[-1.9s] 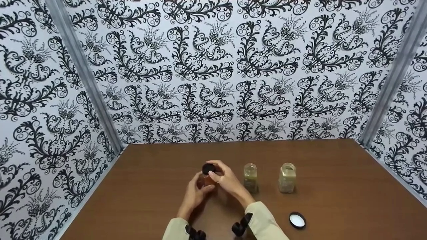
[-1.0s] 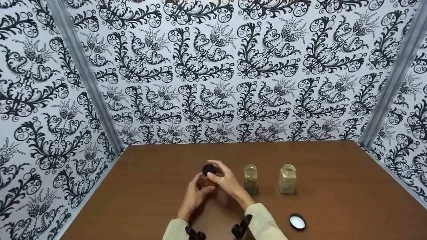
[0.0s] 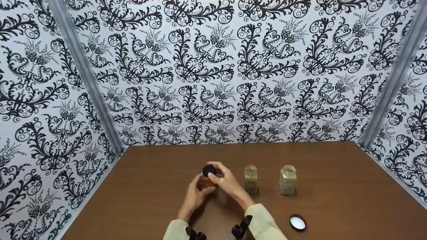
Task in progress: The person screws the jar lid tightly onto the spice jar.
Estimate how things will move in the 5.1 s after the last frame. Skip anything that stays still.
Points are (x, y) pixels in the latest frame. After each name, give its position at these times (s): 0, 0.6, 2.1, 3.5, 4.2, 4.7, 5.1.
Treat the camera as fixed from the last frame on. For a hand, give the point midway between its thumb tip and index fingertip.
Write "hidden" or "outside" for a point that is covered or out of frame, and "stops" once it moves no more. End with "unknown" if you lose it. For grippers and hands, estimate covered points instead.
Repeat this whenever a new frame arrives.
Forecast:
left hand: (213, 182) (213, 182) (213, 182) (208, 175) (207, 183) (227, 191) (238, 190)
right hand: (208, 171) (208, 172) (209, 173) (216, 169) (232, 181) (242, 191) (247, 208)

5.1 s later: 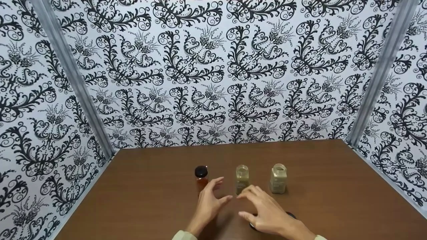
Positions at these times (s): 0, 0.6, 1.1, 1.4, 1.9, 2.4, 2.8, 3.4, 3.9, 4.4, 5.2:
black jar lid: (254, 224) (254, 224) (256, 222) (256, 221) (255, 220) (249, 207) (243, 190) (236, 178) (241, 166) stops
left hand: (230, 190) (236, 184) (241, 180) stops
right hand: (239, 208) (246, 218) (248, 224) (249, 226) (249, 226) (246, 210) (240, 192) (239, 179) (242, 168) stops

